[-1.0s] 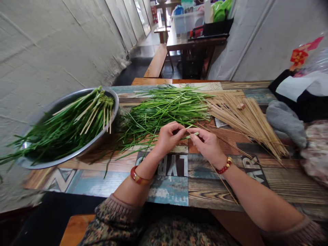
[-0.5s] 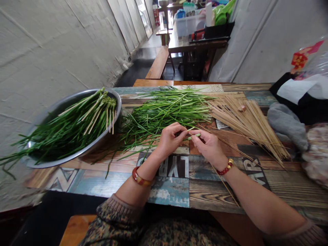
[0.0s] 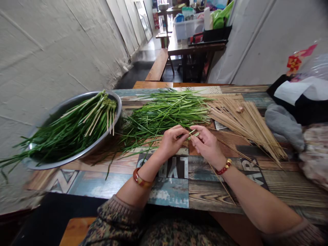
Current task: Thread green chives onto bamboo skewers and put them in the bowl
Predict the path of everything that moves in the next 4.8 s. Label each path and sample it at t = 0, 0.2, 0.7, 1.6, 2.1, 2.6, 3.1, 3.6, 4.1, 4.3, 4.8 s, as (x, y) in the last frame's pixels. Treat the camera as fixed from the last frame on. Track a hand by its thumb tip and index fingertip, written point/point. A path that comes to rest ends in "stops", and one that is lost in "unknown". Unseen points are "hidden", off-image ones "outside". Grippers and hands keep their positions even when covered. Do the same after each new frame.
bamboo skewer with threaded chives: (212, 169) (212, 169) (211, 172) (216, 172) (220, 174) (216, 170) (213, 172) stops
green chive stalk: hidden hidden hidden hidden (157, 132) (155, 141) (155, 148) stops
left hand: (189, 134)/(190, 139) (189, 133)/(191, 136) (192, 137)/(191, 144) (187, 122)/(189, 122) (185, 123)/(186, 123) (188, 130)/(187, 132) (186, 132)/(188, 135) (187, 133)/(188, 137) stops
right hand: (191, 137)/(190, 129) (192, 136)/(191, 131) (190, 137)/(192, 135) (191, 135)/(191, 137) (195, 131)/(194, 133) (194, 132)/(189, 132) (190, 137)/(187, 135) (190, 137)/(187, 136) (191, 137)/(187, 135) (191, 137)/(188, 136) (191, 137)/(191, 127)

